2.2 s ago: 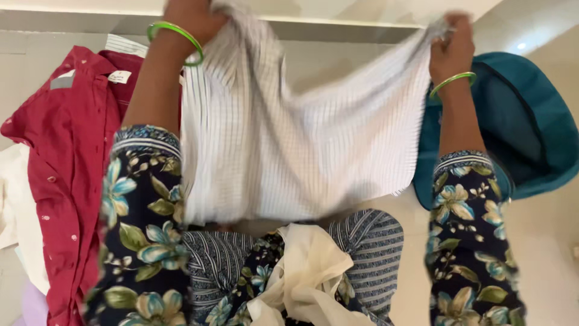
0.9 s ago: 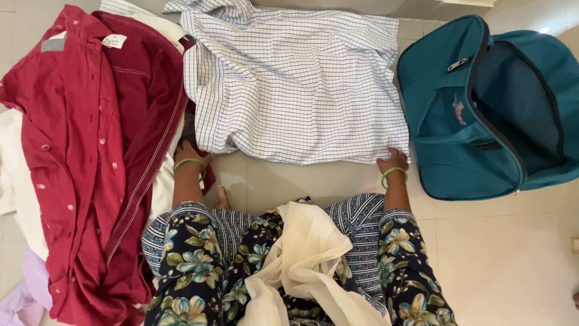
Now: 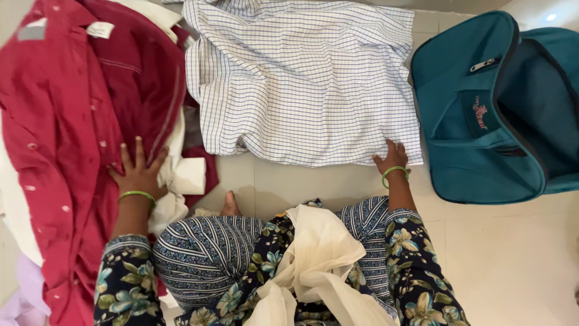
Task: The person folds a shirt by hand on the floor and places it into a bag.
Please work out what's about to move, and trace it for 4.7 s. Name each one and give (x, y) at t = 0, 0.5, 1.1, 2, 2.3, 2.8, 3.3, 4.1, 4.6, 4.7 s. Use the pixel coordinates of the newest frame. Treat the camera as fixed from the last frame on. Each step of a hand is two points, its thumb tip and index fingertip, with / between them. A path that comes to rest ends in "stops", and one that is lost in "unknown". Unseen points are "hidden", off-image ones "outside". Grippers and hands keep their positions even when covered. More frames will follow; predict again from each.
white checked shirt: (303, 83) (304, 89) (303, 85) (300, 85) (302, 88) (299, 113) (301, 114) (288, 114) (285, 122) (284, 121)
pile of red and white clothes: (81, 149) (104, 159) stops
teal duffel bag: (499, 109) (499, 109) (499, 109) (499, 109) (499, 109) (499, 109) (499, 109) (483, 111) (476, 114) (476, 114)
left hand: (170, 189)/(166, 148) (162, 129)/(147, 115) (226, 149)/(205, 146) (241, 169)/(223, 149) (226, 142)/(222, 139) (195, 212)/(186, 211) (227, 143)/(222, 139) (236, 141)/(216, 122) stops
right hand: (371, 155)/(388, 136) (373, 160)/(390, 141) (409, 151)/(416, 156) (421, 156)/(421, 154) (415, 154)/(418, 154) (419, 166)/(429, 170) (387, 152)/(397, 140) (401, 131)/(413, 113) (391, 131)/(397, 129) (390, 130)/(400, 127)

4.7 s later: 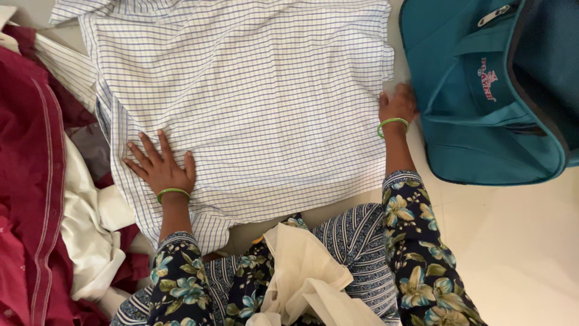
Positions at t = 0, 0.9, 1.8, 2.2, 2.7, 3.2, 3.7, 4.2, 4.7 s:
white checked shirt: (249, 109) (247, 113) (253, 116) (250, 119) (251, 117) (250, 120) (249, 122) (252, 120) (252, 125)
right hand: (382, 97)/(394, 92) (377, 101)/(384, 89) (381, 99)/(376, 85) (398, 72)/(404, 55) (403, 58)/(411, 50) (380, 80)/(385, 64) (334, 132)/(345, 105) (410, 157)/(420, 148) (326, 127)/(330, 103)

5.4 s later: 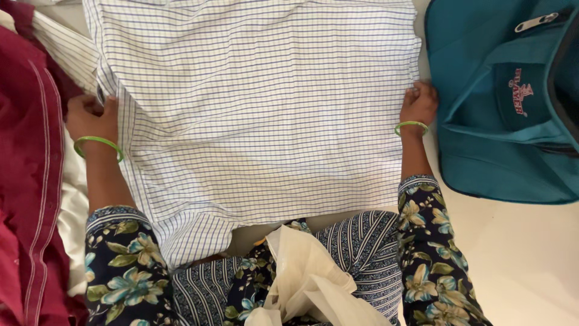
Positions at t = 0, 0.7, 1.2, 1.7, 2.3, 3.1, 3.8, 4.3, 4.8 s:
white checked shirt: (261, 109) (256, 114) (256, 118) (257, 116) (265, 115) (255, 109) (256, 100) (257, 95) (258, 89)
left hand: (114, 102)/(94, 102) (109, 105)/(92, 104) (91, 106)/(101, 115) (82, 112)/(79, 119) (86, 97)/(53, 91) (196, 160)/(189, 129) (146, 236)/(132, 203) (170, 248)/(170, 223) (156, 247)/(158, 226)
right hand: (408, 91)/(415, 84) (404, 89)/(410, 91) (402, 90)/(409, 93) (422, 85)/(425, 79) (391, 90)/(407, 74) (369, 117)/(381, 92) (386, 176)/(396, 155) (382, 192)/(384, 181) (398, 198)/(404, 193)

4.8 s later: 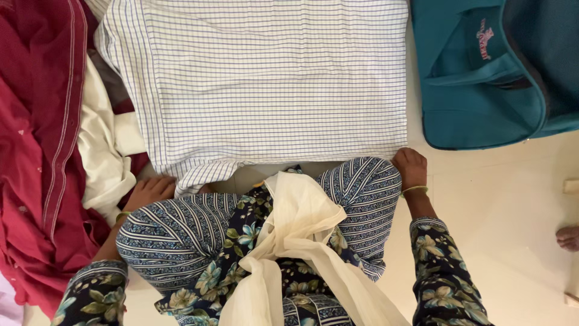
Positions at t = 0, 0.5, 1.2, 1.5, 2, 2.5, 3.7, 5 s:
white checked shirt: (270, 68) (268, 50) (264, 37) (267, 34) (266, 33) (264, 33) (280, 72) (269, 67)
left hand: (171, 202)/(175, 183) (149, 146)/(148, 146) (131, 12)/(126, 8) (128, 15)/outside (148, 91)/(134, 81) (136, 100)/(128, 87) (166, 131)/(169, 117) (205, 108)/(158, 92)
right hand: (391, 164)/(396, 158) (408, 127)/(405, 129) (401, 41)/(402, 45) (399, 47)/(395, 39) (366, 92)/(368, 75) (366, 95)/(372, 74) (342, 113)/(344, 92) (233, 109)/(232, 108)

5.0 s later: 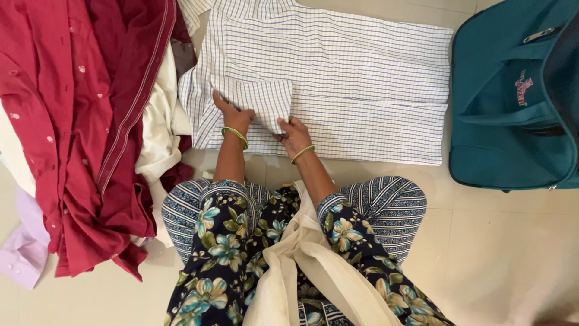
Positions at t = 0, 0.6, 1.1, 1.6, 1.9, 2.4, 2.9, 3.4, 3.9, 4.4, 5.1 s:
white checked shirt: (317, 86) (319, 86) (322, 88) (325, 90) (324, 89) (324, 89) (325, 91) (317, 90) (315, 83) (321, 82) (311, 107)
left hand: (252, 113)/(214, 92) (232, 83)/(213, 94) (236, 105)/(197, 77) (224, 123)/(220, 104) (224, 123)/(218, 107) (249, 103)/(247, 87) (242, 85)/(234, 66) (265, 61)/(269, 54) (298, 68)/(301, 59) (276, 76)/(274, 71) (254, 95)/(247, 77)
right hand: (279, 118)/(278, 117) (283, 117)/(285, 106) (283, 134)/(284, 127) (277, 146)/(281, 139) (275, 147)/(279, 141) (284, 122)/(290, 107) (365, 94)/(370, 77) (365, 89)/(368, 72) (336, 96)/(334, 78) (378, 105)/(379, 85) (375, 134)/(382, 114)

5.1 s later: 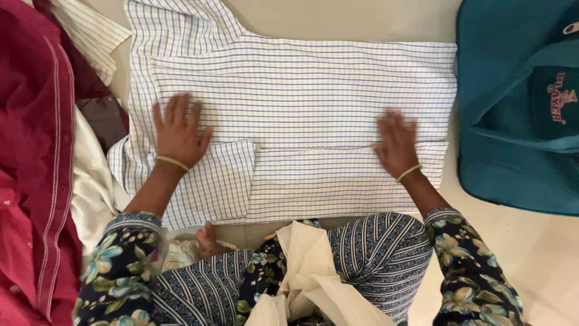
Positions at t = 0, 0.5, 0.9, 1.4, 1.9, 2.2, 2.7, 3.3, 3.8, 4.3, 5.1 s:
white checked shirt: (288, 127) (295, 126) (296, 127) (297, 122) (292, 105) (284, 96) (281, 96) (299, 161) (297, 148) (291, 143) (290, 151)
left hand: (211, 126)/(197, 103) (153, 76)/(154, 64) (260, 108)/(263, 97) (255, 102)/(259, 84) (137, 51)/(128, 33) (138, 12)/(119, 6) (111, 17)/outside (145, 122)/(132, 110) (146, 145)/(138, 135) (148, 133)/(140, 128) (148, 128)/(119, 112)
right hand: (370, 145)/(378, 118) (419, 98)/(428, 74) (342, 122)/(338, 95) (334, 113)/(331, 86) (444, 42)/(457, 17) (433, 20)/(432, 1) (449, 44)/(445, 42) (458, 159)/(454, 159) (450, 164)/(442, 154) (446, 157)/(442, 152) (255, 127)/(252, 112)

